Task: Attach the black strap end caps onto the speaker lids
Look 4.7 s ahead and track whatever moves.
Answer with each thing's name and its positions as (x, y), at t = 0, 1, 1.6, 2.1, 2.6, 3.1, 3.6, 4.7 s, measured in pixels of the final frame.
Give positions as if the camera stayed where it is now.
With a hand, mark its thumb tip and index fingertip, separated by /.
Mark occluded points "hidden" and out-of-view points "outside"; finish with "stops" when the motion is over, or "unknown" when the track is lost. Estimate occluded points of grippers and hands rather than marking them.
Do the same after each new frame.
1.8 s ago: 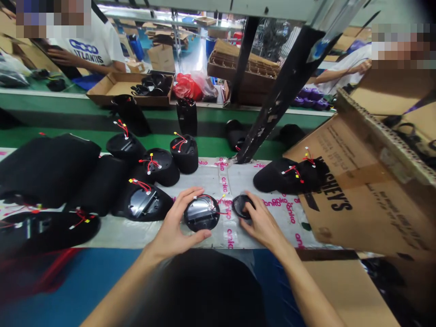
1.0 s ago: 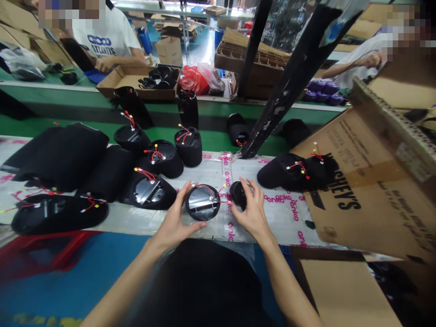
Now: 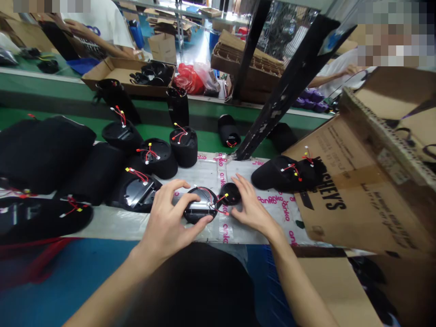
black end cap with strap: (230, 193) (238, 195) (234, 203) (233, 204) (233, 209) (229, 209) stops
left hand: (205, 212)/(197, 201) (222, 203)/(223, 203) (215, 207)/(222, 209) (217, 214)/(223, 214) (218, 211)/(217, 201) (208, 194)/(211, 190) (217, 192)/(212, 189) (215, 208)/(214, 204)
right hand: (233, 208)/(229, 180) (242, 214)/(242, 176) (244, 217)/(243, 190) (243, 217)/(240, 184) (237, 232)/(239, 190) (233, 231)/(235, 190) (234, 230)/(237, 191) (231, 235)/(236, 191)

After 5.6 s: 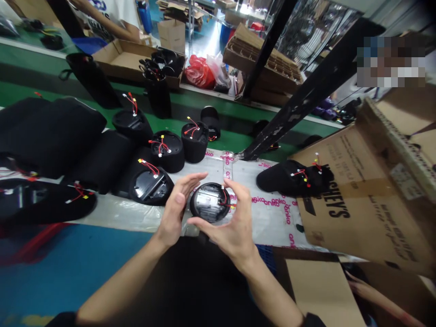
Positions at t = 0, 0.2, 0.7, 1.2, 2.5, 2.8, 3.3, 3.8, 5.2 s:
black cylindrical speaker with wires: (207, 205) (209, 205) (206, 221) (211, 205) (227, 106) (223, 106) (240, 99) stops
black cylindrical speaker with wires: (210, 123) (210, 123) (210, 123) (210, 123) (197, 117) (190, 101) (221, 159) (221, 207) (228, 210)
black end cap with strap: (210, 202) (210, 201) (207, 223) (212, 201) (231, 94) (225, 94) (242, 82) stops
left hand: (185, 193)/(201, 177) (201, 191)/(214, 184) (189, 220)/(199, 208) (193, 203)/(203, 185) (216, 122)/(203, 115) (201, 96)/(192, 81) (227, 199)/(279, 104) (225, 215)/(219, 188) (236, 206)/(232, 207)
right hand: (190, 220)/(225, 180) (209, 220)/(235, 180) (215, 240)/(222, 210) (223, 209)/(225, 190) (217, 113)/(232, 107) (217, 109)/(222, 107) (223, 206)/(241, 126) (230, 220)/(236, 193) unknown

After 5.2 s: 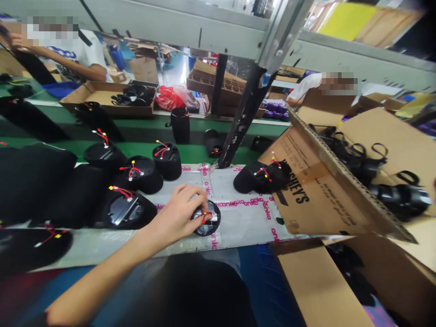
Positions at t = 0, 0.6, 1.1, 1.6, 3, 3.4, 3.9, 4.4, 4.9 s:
black end cap with strap: hidden (232, 216) (226, 227) (239, 199) (233, 211) (231, 215) (225, 212) (227, 210) (228, 209)
left hand: (208, 213)/(204, 214) (207, 222)/(203, 221) (216, 213)/(222, 211) (220, 209)/(227, 209) (218, 209)/(219, 210) (217, 210)/(215, 214) (204, 220)/(211, 221) (211, 210)/(216, 210) (209, 213)/(210, 212)

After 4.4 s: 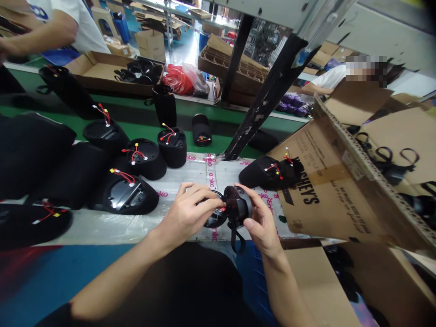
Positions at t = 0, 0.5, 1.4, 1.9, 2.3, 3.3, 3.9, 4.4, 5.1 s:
black cylindrical speaker with wires: (214, 210) (216, 210) (214, 209) (214, 211) (209, 209) (208, 210) (211, 213) (209, 213) (206, 135)
black cylindrical speaker with wires: (201, 129) (201, 129) (201, 129) (201, 129) (201, 129) (201, 129) (201, 129) (201, 129) (172, 118)
black end cap with strap: (236, 205) (242, 205) (243, 209) (241, 210) (230, 208) (211, 205) (213, 211) (210, 210) (207, 127)
left hand: (218, 203)/(224, 205) (216, 206)/(218, 206) (221, 203)/(218, 198) (220, 208)/(222, 208) (216, 207)/(220, 210) (187, 202)/(196, 194) (196, 196)/(210, 190) (197, 195)/(210, 191) (162, 122)/(181, 116)
right hand: (243, 220)/(238, 186) (245, 219)/(239, 187) (242, 228)/(239, 190) (239, 227)/(243, 192) (219, 229)/(237, 192) (222, 211)/(222, 199) (223, 213)/(222, 195) (210, 228)/(216, 195) (197, 147)/(213, 133)

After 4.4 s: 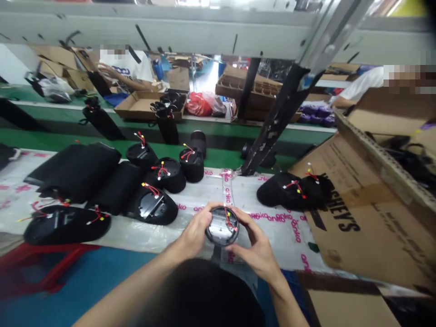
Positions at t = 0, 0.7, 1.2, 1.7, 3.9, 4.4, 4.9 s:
black cylindrical speaker with wires: (222, 228) (222, 152) (214, 129) (204, 130) stops
black cylindrical speaker with wires: (198, 143) (192, 138) (179, 113) (158, 234) (227, 224) (236, 229) (216, 217)
black end cap with strap: (222, 225) (222, 145) (215, 122) (203, 117) stops
black end cap with strap: hidden hidden hidden hidden outside (421, 282) (317, 300)
left hand: (211, 209)/(225, 206) (184, 141)/(199, 136) (180, 131)/(185, 109) (174, 281)/(171, 182) (225, 232)/(227, 223) (243, 235)/(246, 238) (226, 212)/(221, 211)
right hand: (224, 245)/(231, 210) (213, 163)/(228, 149) (211, 131)/(215, 129) (215, 174)/(213, 157) outside unknown

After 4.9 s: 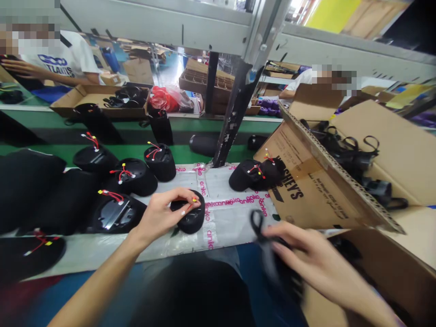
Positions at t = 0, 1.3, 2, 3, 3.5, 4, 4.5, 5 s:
black cylindrical speaker with wires: (189, 212) (186, 212) (185, 213) (179, 217) stops
black end cap with strap: (276, 259) (218, 198) (211, 205) (204, 217) (184, 214) stops
left hand: (197, 204)/(193, 204) (197, 204)/(198, 207) (199, 207)/(198, 208) (188, 215)/(193, 215) (169, 210)/(181, 197) (166, 209)/(182, 198) (166, 222)/(172, 209) (170, 213)/(182, 199)
right hand: (255, 229)/(253, 224) (229, 194)/(219, 183) (218, 209)/(207, 188) (198, 241)/(197, 194) (170, 236)/(191, 189) (195, 208)/(197, 197) (201, 212)/(197, 212) (195, 217)/(195, 207)

